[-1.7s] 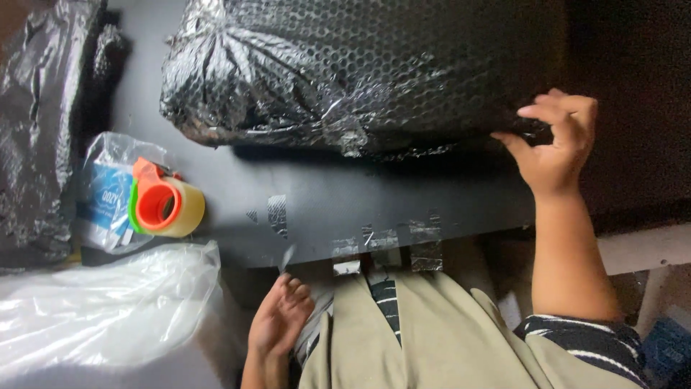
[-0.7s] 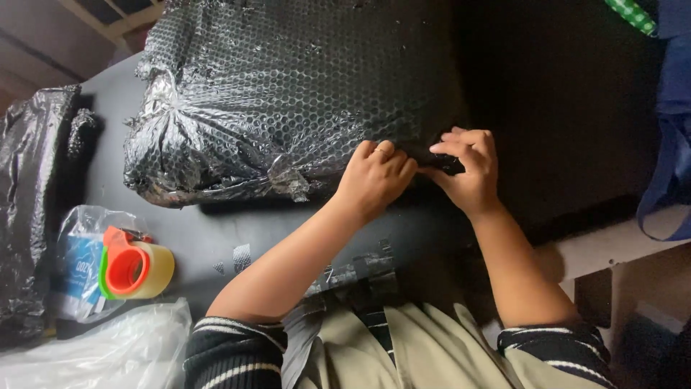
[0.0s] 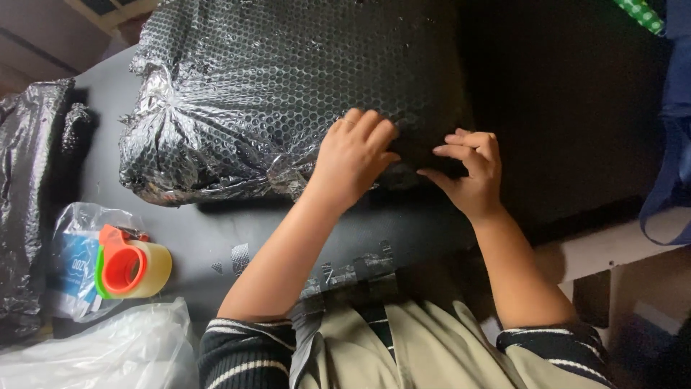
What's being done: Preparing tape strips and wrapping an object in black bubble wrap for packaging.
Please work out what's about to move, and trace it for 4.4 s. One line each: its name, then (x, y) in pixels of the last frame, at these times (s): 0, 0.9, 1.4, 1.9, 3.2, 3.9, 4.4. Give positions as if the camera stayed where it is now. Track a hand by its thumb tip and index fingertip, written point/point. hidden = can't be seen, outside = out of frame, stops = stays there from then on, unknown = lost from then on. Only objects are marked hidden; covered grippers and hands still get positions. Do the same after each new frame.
black bubble-wrapped package: (297, 97) (299, 99) (299, 98) (309, 99) (274, 133) (316, 111) (314, 111)
left hand: (404, 164)/(388, 135) (409, 177)/(407, 131) (405, 203)/(400, 138) (288, 251)/(274, 226) (288, 288)/(217, 254) (284, 265)/(234, 230) (196, 239)/(180, 206)
right hand: (420, 167)/(437, 154) (423, 165)/(440, 154) (421, 180)/(455, 142) (481, 154)/(467, 120) (405, 133)/(431, 139) (309, 322)/(284, 298) (407, 280)/(384, 236)

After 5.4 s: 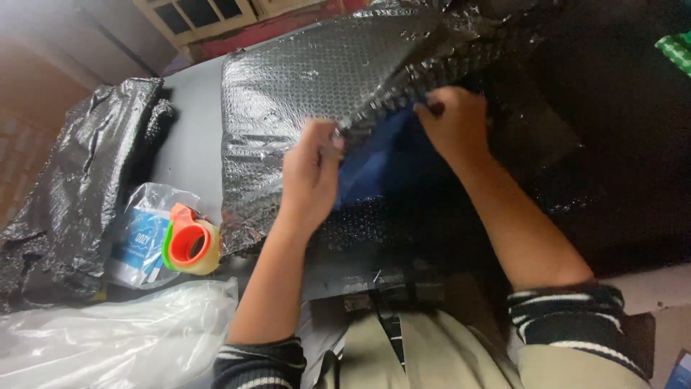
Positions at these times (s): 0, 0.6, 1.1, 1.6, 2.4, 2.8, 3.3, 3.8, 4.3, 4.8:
black bubble-wrapped package: (389, 124) (383, 124) (384, 132) (388, 136) (387, 129) (377, 134) (377, 154) (370, 159) stops
clear tape strip: (430, 287) (430, 287) (430, 287) (430, 287) (430, 287) (430, 287) (430, 287) (430, 287) (429, 278) (384, 218)
left hand: (336, 142)/(340, 137) (383, 211)/(388, 206) (389, 248)/(388, 203) (372, 224)/(386, 201) (372, 191)/(375, 184) (365, 184)/(364, 185) (358, 181)/(363, 182) stops
right hand: (421, 102)/(430, 109) (579, 130)/(577, 106) (525, 160)/(537, 161) (419, 219)/(412, 202) (419, 167)/(419, 170) (419, 167)/(430, 156) (419, 241)/(417, 235) (418, 265)/(412, 255) (433, 272)/(435, 277) (385, 211)/(390, 208)

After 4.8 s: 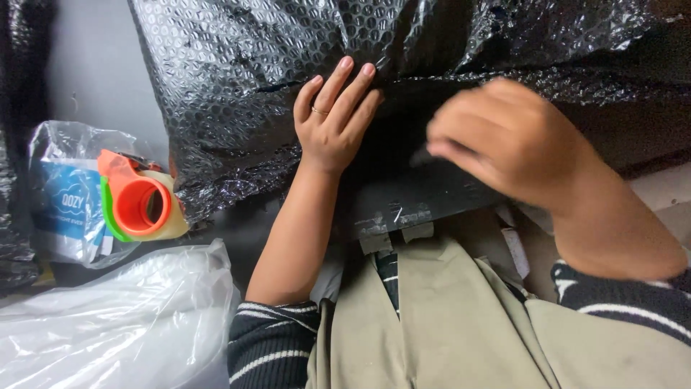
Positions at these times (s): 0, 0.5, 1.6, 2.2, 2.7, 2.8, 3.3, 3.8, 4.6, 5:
black bubble-wrapped package: (383, 52) (386, 39) (402, 7) (420, 15) (426, 10) (423, 10) (428, 19) (404, 22) (407, 21) (401, 25)
clear tape strip: (423, 155) (402, 85) (396, 80) (480, 42) stops
left hand: (379, 91)/(381, 94) (377, 93)/(381, 92) (383, 96)/(382, 94) (222, 136)/(166, 117) (222, 145)/(182, 134) (223, 144)/(185, 134) (286, 214)/(261, 181) (272, 238)/(270, 219) (299, 226)/(302, 213) (307, 216)/(310, 204)
right hand: (429, 145)/(440, 142) (417, 64)/(404, 56) (404, 84)/(393, 65) (434, 90)/(428, 44) (427, 85)/(424, 52) (432, 83)/(430, 48) (450, 88)/(447, 72) (350, 219)/(317, 194) (331, 202)/(322, 200) (338, 210)/(339, 209)

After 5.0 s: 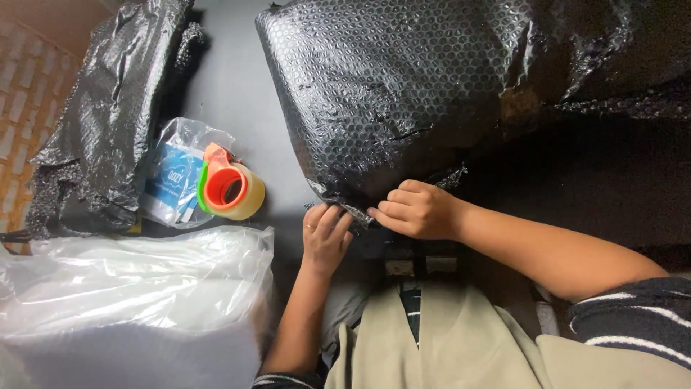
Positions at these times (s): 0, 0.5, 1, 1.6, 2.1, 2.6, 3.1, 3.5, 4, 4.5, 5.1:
black bubble-wrapped package: (453, 86) (449, 85) (449, 85) (446, 83) (449, 80) (449, 94) (448, 110) (441, 108) (438, 101) (430, 89) (441, 79)
clear tape strip: (398, 264) (398, 264) (398, 264) (398, 264) (398, 264) (398, 264) (399, 261) (391, 249) (341, 201) (340, 188) (330, 186)
left hand: (348, 223)/(353, 213) (342, 213)/(366, 203) (353, 207)/(357, 203) (354, 203)/(343, 197) (340, 182)/(320, 190) (338, 182)/(321, 189) (338, 184)/(320, 192) (337, 183)/(320, 191) (336, 183)/(319, 191) (330, 183)/(318, 191) (340, 188)/(319, 193)
right hand: (375, 215)/(376, 216) (381, 219)/(390, 221) (363, 180)/(371, 187) (370, 178)/(373, 189) (389, 161)/(394, 158) (466, 233)/(464, 216) (423, 274)/(411, 261) (400, 247)/(398, 251) (357, 213)/(353, 215) (347, 194)/(349, 185) (347, 193)/(332, 178)

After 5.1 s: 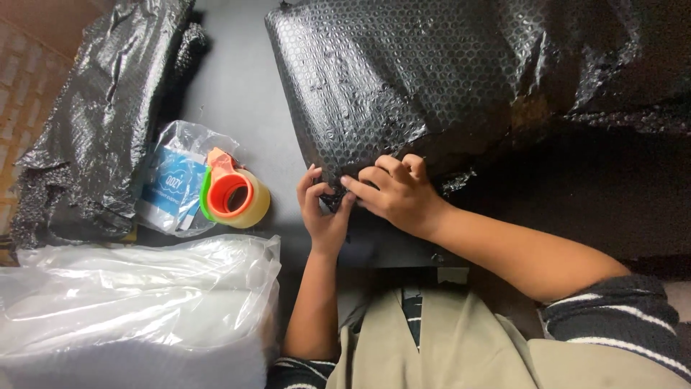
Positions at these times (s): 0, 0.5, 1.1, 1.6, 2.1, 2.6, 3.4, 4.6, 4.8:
black bubble-wrapped package: (459, 81) (479, 77) (479, 76) (490, 79) (492, 68) (504, 60) (484, 72) (466, 96) (472, 93)
clear tape strip: (348, 189) (300, 122) stops
clear tape strip: (452, 269) (452, 269) (452, 269) hidden hidden hidden hidden (436, 264) (451, 339)
left hand: (352, 191)/(330, 196) (306, 170)/(289, 166) (428, 205)/(421, 189) (538, 220)/(570, 220) (537, 229)/(536, 226) (574, 212)/(571, 212) (548, 197)/(577, 199) (531, 183)/(572, 187) (537, 197)/(570, 190)

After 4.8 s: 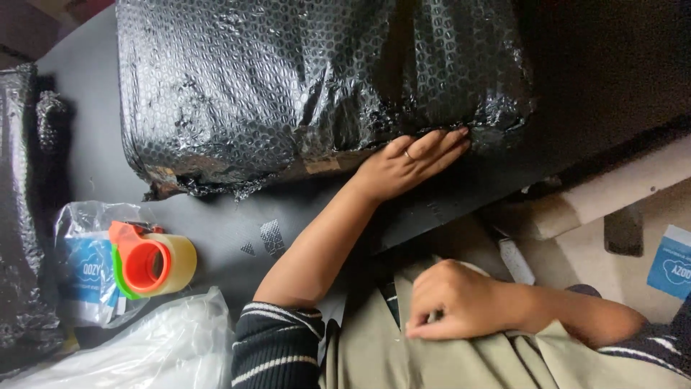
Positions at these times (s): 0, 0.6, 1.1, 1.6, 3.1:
black bubble-wrapped package: (324, 84) (323, 75) (322, 77) (324, 74) (352, 50)
clear tape strip: (402, 333) (482, 127) (476, 128) (475, 124) (525, 70)
left hand: (439, 159)/(465, 142) (441, 161)/(464, 144) (442, 161)/(465, 147) (443, 163)/(463, 150) (186, 177)/(155, 162)
right hand: (401, 315)/(420, 314) (479, 135)/(491, 141) (475, 133)/(492, 141) (460, 118)/(501, 146) (558, 18)/outside

